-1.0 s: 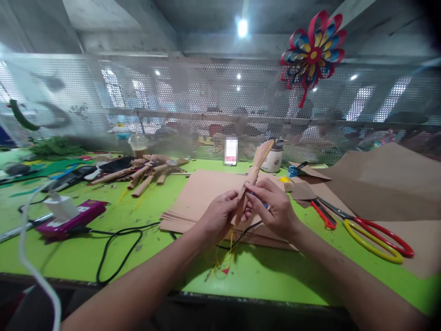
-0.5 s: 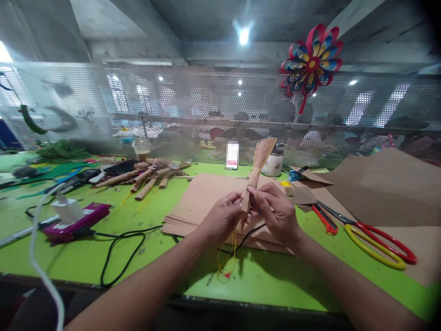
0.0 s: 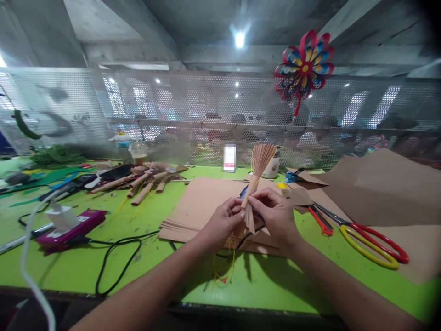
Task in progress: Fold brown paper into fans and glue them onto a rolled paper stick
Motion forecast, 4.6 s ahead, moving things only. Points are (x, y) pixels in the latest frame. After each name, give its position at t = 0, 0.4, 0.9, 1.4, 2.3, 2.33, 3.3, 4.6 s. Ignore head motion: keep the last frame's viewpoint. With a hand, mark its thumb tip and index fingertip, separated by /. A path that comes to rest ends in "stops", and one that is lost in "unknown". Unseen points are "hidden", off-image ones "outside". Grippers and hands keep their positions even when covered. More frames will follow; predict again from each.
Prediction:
brown paper fan on rolled stick with yellow string: (252, 189) (249, 187) (249, 188) (250, 188) (250, 188) (250, 188) (240, 188) (244, 187)
left hand: (253, 213)/(251, 207) (252, 212)/(248, 205) (251, 212)/(247, 207) (253, 213)/(247, 208) (253, 214)/(247, 208) (253, 213)/(247, 208) (244, 209)/(238, 200) (247, 205)/(242, 202)
right hand: (249, 197)/(252, 201) (248, 196)/(254, 203) (248, 197)/(246, 200) (249, 196)/(249, 203) (250, 197)/(251, 204) (250, 197)/(250, 203) (264, 184)/(263, 194) (251, 201)/(246, 202)

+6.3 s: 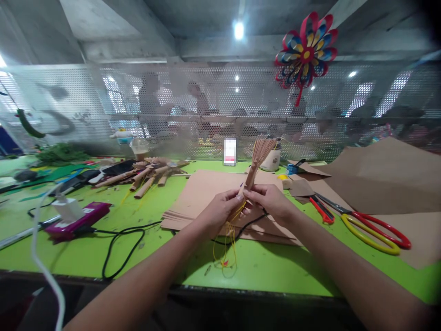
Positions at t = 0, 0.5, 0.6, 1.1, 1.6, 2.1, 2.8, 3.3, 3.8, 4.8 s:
brown paper fan on rolled stick with yellow string: (249, 181) (237, 176) (234, 174) (230, 178) (226, 175) (225, 171) (228, 173) stops
blue hot glue gun: (250, 182) (250, 182) (250, 182) (247, 184) (283, 144) (267, 131) (251, 158) stops
left hand: (248, 195)/(254, 196) (239, 187)/(243, 191) (236, 185)/(239, 187) (235, 184)/(235, 187) (231, 182)/(231, 186) (228, 182)/(229, 186) (230, 185)/(232, 186) (230, 183)/(232, 187) stops
right hand: (244, 192)/(240, 195) (264, 173)/(263, 182) (268, 172)/(266, 180) (247, 198)/(250, 192) (274, 173)/(276, 162) (272, 180)/(261, 174) (257, 187)/(253, 201) (256, 191)/(258, 195) (257, 192)/(255, 192) (255, 190)/(260, 202)

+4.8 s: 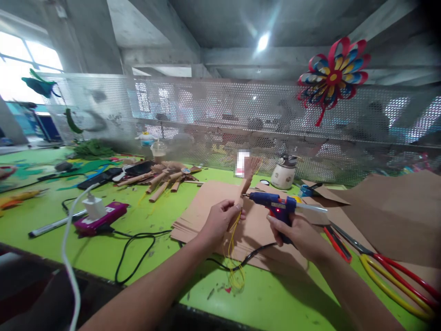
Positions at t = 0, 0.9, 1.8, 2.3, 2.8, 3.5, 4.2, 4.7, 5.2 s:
right hand: (269, 217)/(272, 229) (270, 218)/(276, 232) (269, 217)/(278, 233) (269, 218)/(276, 232) (268, 220)/(271, 231) (271, 216)/(277, 232) (269, 217)/(277, 237) (267, 219)/(278, 242) (267, 218)/(276, 240)

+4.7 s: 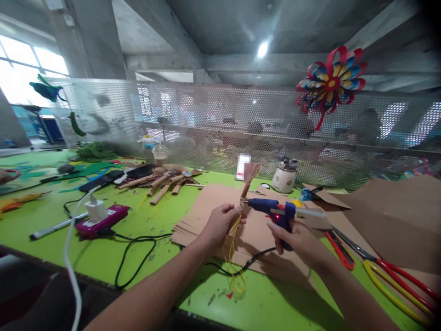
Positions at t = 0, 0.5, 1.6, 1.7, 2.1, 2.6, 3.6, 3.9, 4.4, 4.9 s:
brown paper fan on rolled stick with yellow string: (243, 197) (243, 197) (243, 197) (243, 197) (244, 197) (244, 197) (232, 195) (237, 195) (240, 197) (257, 205)
blue hot glue gun: (277, 211) (276, 211) (277, 211) (277, 211) (274, 212) (278, 209) (284, 202) (265, 198) (256, 208) (268, 220)
left hand: (244, 209)/(245, 213) (244, 210)/(244, 214) (244, 209)/(243, 213) (245, 209)/(243, 214) (245, 208)/(244, 214) (245, 209)/(244, 215) (234, 203)/(237, 207) (238, 205)/(240, 208) (241, 207)/(242, 212) (255, 219)/(256, 219)
right hand: (269, 223)/(280, 246) (268, 221)/(277, 244) (268, 221)/(277, 245) (268, 222)/(277, 246) (267, 223)/(275, 245) (268, 221)/(275, 241) (275, 208)/(279, 223) (268, 204)/(269, 201) (268, 216)/(266, 201) (267, 205)/(266, 194)

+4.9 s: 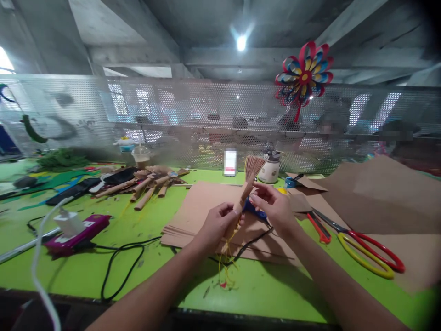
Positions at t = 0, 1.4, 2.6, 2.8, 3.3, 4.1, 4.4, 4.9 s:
left hand: (242, 211)/(244, 211) (247, 215)/(246, 215) (242, 214)/(243, 213) (241, 214)/(243, 210) (243, 212)/(242, 210) (238, 213)/(237, 207) (236, 213)/(236, 207) (237, 215)/(238, 201)
right hand: (252, 197)/(251, 186) (254, 200)/(258, 196) (250, 212)/(242, 204) (250, 212)/(241, 203) (250, 214)/(241, 204) (252, 210)/(244, 206) (248, 207)/(246, 207) (244, 209)/(245, 210)

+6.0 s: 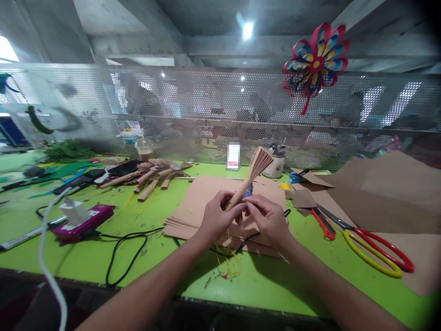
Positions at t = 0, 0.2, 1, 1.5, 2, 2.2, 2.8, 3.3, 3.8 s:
brown paper fan on rolled stick with yellow string: (241, 191) (241, 191) (249, 194) (249, 195) (250, 197) (251, 199) (254, 198) (252, 196) (251, 195)
left hand: (245, 205)/(238, 201) (243, 204)/(238, 199) (247, 207)/(241, 205) (249, 207)/(244, 206) (250, 207)/(246, 199) (234, 194)/(232, 195) (255, 206)/(257, 198) (253, 207)/(255, 202) (252, 209)/(253, 200)
right hand: (248, 205)/(241, 203) (248, 205)/(241, 204) (247, 202)/(243, 204) (245, 202)/(243, 201) (250, 199)/(248, 199) (252, 198)/(250, 199) (252, 199)/(251, 203) (250, 201)/(249, 203) (249, 203)/(248, 202)

